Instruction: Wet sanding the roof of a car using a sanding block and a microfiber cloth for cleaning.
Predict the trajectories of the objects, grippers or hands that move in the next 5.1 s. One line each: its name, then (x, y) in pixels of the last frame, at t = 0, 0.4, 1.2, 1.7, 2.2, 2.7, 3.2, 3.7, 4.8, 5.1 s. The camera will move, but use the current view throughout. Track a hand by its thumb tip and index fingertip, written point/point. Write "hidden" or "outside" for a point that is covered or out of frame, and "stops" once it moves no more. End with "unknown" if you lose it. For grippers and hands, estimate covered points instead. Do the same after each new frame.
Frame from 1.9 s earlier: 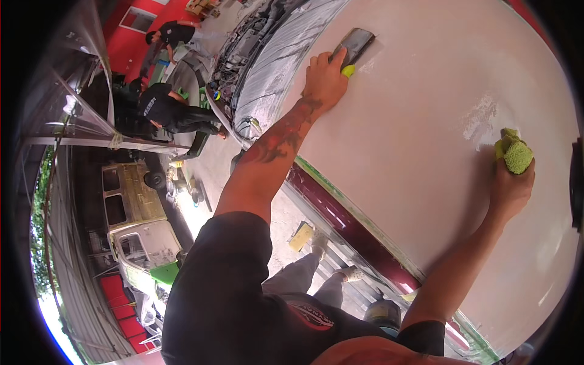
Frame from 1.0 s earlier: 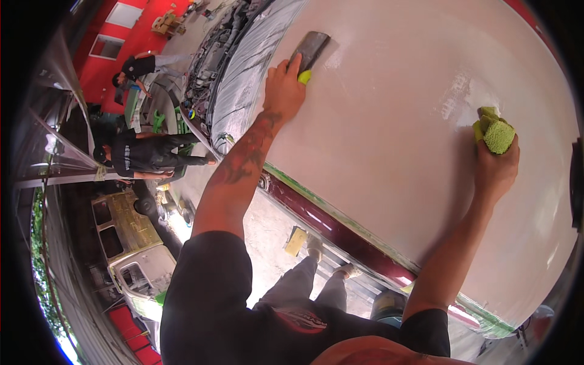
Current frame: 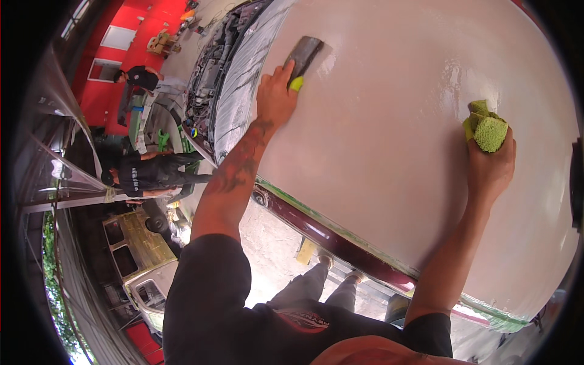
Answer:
dark sanding block with sandpaper: (297, 65) (334, 118) (348, 127) (355, 133) (351, 126) (347, 125) (342, 113) (380, 86) (412, 57) (407, 66)
green microfiber cloth: (486, 127) (492, 128) (491, 125) (493, 128) (492, 130) (488, 122) (488, 230) (386, 343) (385, 301) (390, 320)
left hand: (298, 84)/(293, 64) (326, 144)/(328, 116) (346, 150)/(344, 121) (348, 156)/(352, 127) (342, 146)/(345, 119) (339, 156)/(344, 126) (339, 134)/(338, 111) (357, 100)/(370, 77) (408, 72)/(401, 45) (400, 81)/(399, 57)
right hand: (472, 129)/(494, 123) (473, 128)/(498, 125) (473, 126)/(497, 122) (476, 127)/(499, 124) (476, 129)/(500, 126) (472, 124)/(497, 121) (467, 229)/(502, 221) (388, 342)/(394, 341) (393, 299)/(389, 297) (392, 328)/(395, 320)

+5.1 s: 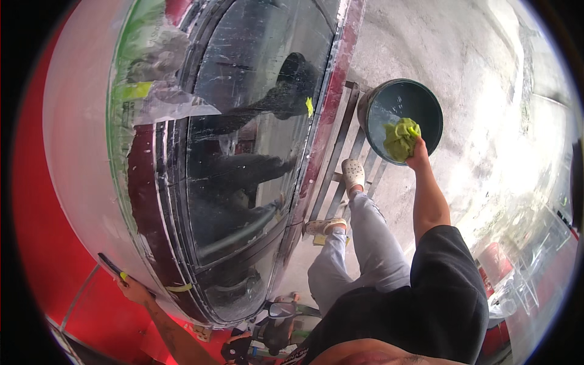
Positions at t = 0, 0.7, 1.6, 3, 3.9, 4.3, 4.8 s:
dark sanding block with sandpaper: (117, 272) (136, 264) (151, 285) (156, 294) (161, 300) (157, 299) (145, 292)
green microfiber cloth: (401, 139) (121, 228) (115, 261) (135, 275) (134, 273) (136, 275) (137, 279)
left hand: (123, 276)/(116, 274) (144, 262)/(130, 262) (161, 282)/(148, 286) (165, 294)/(155, 294) (169, 298)/(160, 300) (165, 298)/(156, 299) (152, 292)/(143, 292)
right hand: (415, 133)/(403, 130) (102, 241)/(102, 204) (125, 262)/(113, 262) (148, 276)/(134, 277) (146, 274)/(132, 273) (148, 277)/(135, 275) (149, 281)/(136, 280)

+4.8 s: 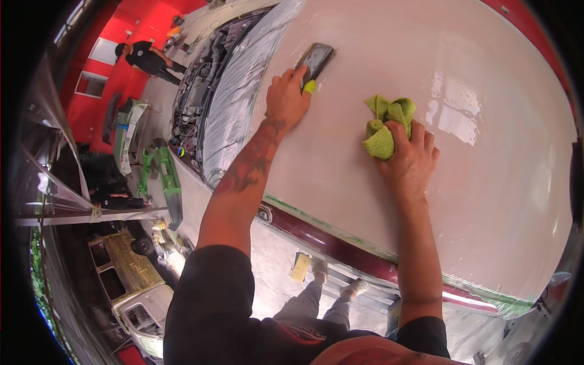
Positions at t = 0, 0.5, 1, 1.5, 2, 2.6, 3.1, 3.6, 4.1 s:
dark sanding block with sandpaper: (306, 71) (303, 59) (290, 58) (294, 93) (294, 102) (293, 93) (293, 93) (292, 94) (318, 133)
green microfiber cloth: (388, 125) (384, 128) (383, 128) (395, 125) (397, 121) (404, 117) (407, 114) (407, 115) (405, 121)
left hand: (306, 89)/(304, 66) (302, 75)/(299, 56) (291, 75)/(285, 55) (294, 115)/(291, 91) (298, 122)/(293, 98) (302, 107)/(293, 91) (306, 103)/(295, 92) (305, 103)/(295, 90) (319, 154)/(320, 130)
right hand: (378, 147)/(390, 125) (375, 149)/(386, 128) (371, 154)/(380, 131) (384, 148)/(397, 126) (390, 144)/(401, 120) (397, 134)/(412, 111) (399, 131)/(416, 106) (398, 131)/(415, 106) (395, 138)/(410, 117)

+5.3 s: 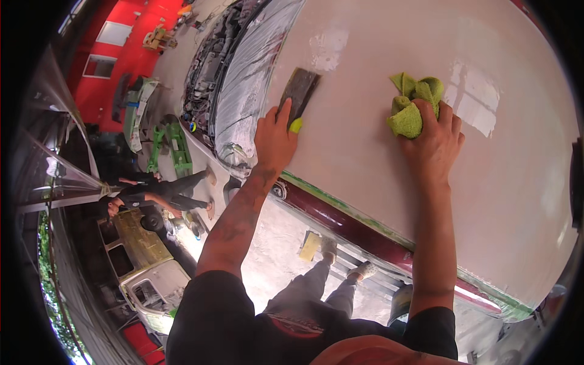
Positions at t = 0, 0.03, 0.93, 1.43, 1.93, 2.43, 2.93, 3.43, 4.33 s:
dark sanding block with sandpaper: (292, 102) (290, 110) (292, 53) (290, 42) (294, 25) (298, 2) outside (324, 7) (301, 74)
green microfiber cloth: (413, 103) (413, 103) (410, 100) (406, 101) (404, 103) (399, 105) (396, 106) (392, 104) (405, 97)
left hand: (288, 113)/(287, 87) (287, 123)/(286, 95) (292, 78)/(288, 55) (293, 66)/(288, 46) (293, 47)/(289, 28) (299, 21)/(294, 6) (312, 13)/outside (325, 29)/(321, 9) (309, 99)/(300, 74)
right hand: (404, 127)/(414, 103) (404, 127)/(414, 103) (401, 125)/(413, 102) (396, 125)/(409, 101) (392, 128)/(407, 104) (392, 134)/(402, 108) (389, 135)/(399, 108) (387, 131)/(399, 106) (399, 123)/(408, 99)

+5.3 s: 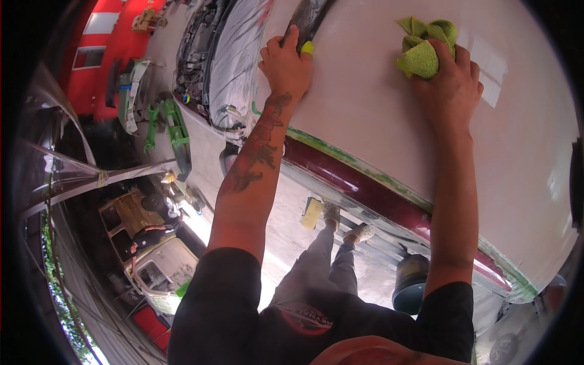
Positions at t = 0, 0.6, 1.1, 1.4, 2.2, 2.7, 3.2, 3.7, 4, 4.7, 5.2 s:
dark sanding block with sandpaper: (300, 29) (333, 71) (281, 43) (306, 67) (307, 57) (290, 41) (288, 36) (314, 46) (322, 69) (296, 27) (304, 32)
green microfiber cloth: (425, 47) (440, 52) (433, 49) (440, 52) (439, 55) (434, 54) (431, 56) (432, 55) (435, 57) (428, 49) (426, 43)
left hand: (311, 57)/(299, 30) (326, 99)/(318, 69) (291, 75)/(281, 48) (298, 92)/(290, 64) (302, 82)/(292, 54) (289, 65)/(280, 39) (288, 57)/(277, 33) (304, 69)/(296, 42) (309, 85)/(301, 57) (309, 61)/(294, 38) (311, 61)/(296, 38)
right hand: (421, 71)/(430, 44) (430, 75)/(444, 49) (421, 71)/(440, 47) (425, 73)/(444, 50) (427, 78)/(443, 52) (424, 79)/(438, 52) (424, 83)/(435, 55) (424, 82)/(434, 53) (427, 79)/(438, 53) (422, 73)/(432, 47) (423, 70)/(432, 42)

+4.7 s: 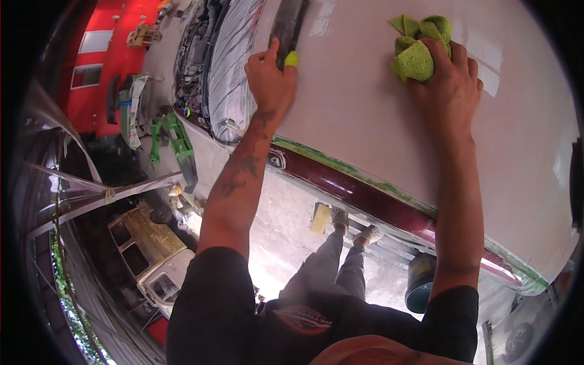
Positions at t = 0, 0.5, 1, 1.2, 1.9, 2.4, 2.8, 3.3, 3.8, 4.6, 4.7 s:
dark sanding block with sandpaper: (284, 36) (293, 41) (326, 63) (295, 55) (408, 105) (420, 111) (438, 108) (417, 86) (442, 116) (317, 44) (392, 90)
green microfiber cloth: (419, 47) (417, 41) (379, 63) (527, 191) (525, 206) (525, 208) (523, 205) (524, 208) stops
left hand: (300, 70)/(283, 48) (302, 70)/(285, 47) (331, 97)/(319, 68) (321, 84)/(302, 60) (390, 135)/(391, 103) (393, 133)/(397, 98) (419, 142)/(422, 108) (408, 123)/(408, 95) (404, 124)/(416, 93) (336, 80)/(324, 51) (371, 122)/(376, 87)
right hand: (415, 72)/(424, 44) (417, 69)/(423, 39) (384, 85)/(384, 57) (507, 192)/(528, 188) (509, 205)/(534, 210) (509, 206)/(533, 211) (505, 206)/(530, 211) (504, 205)/(530, 209) (504, 207)/(529, 212) stops

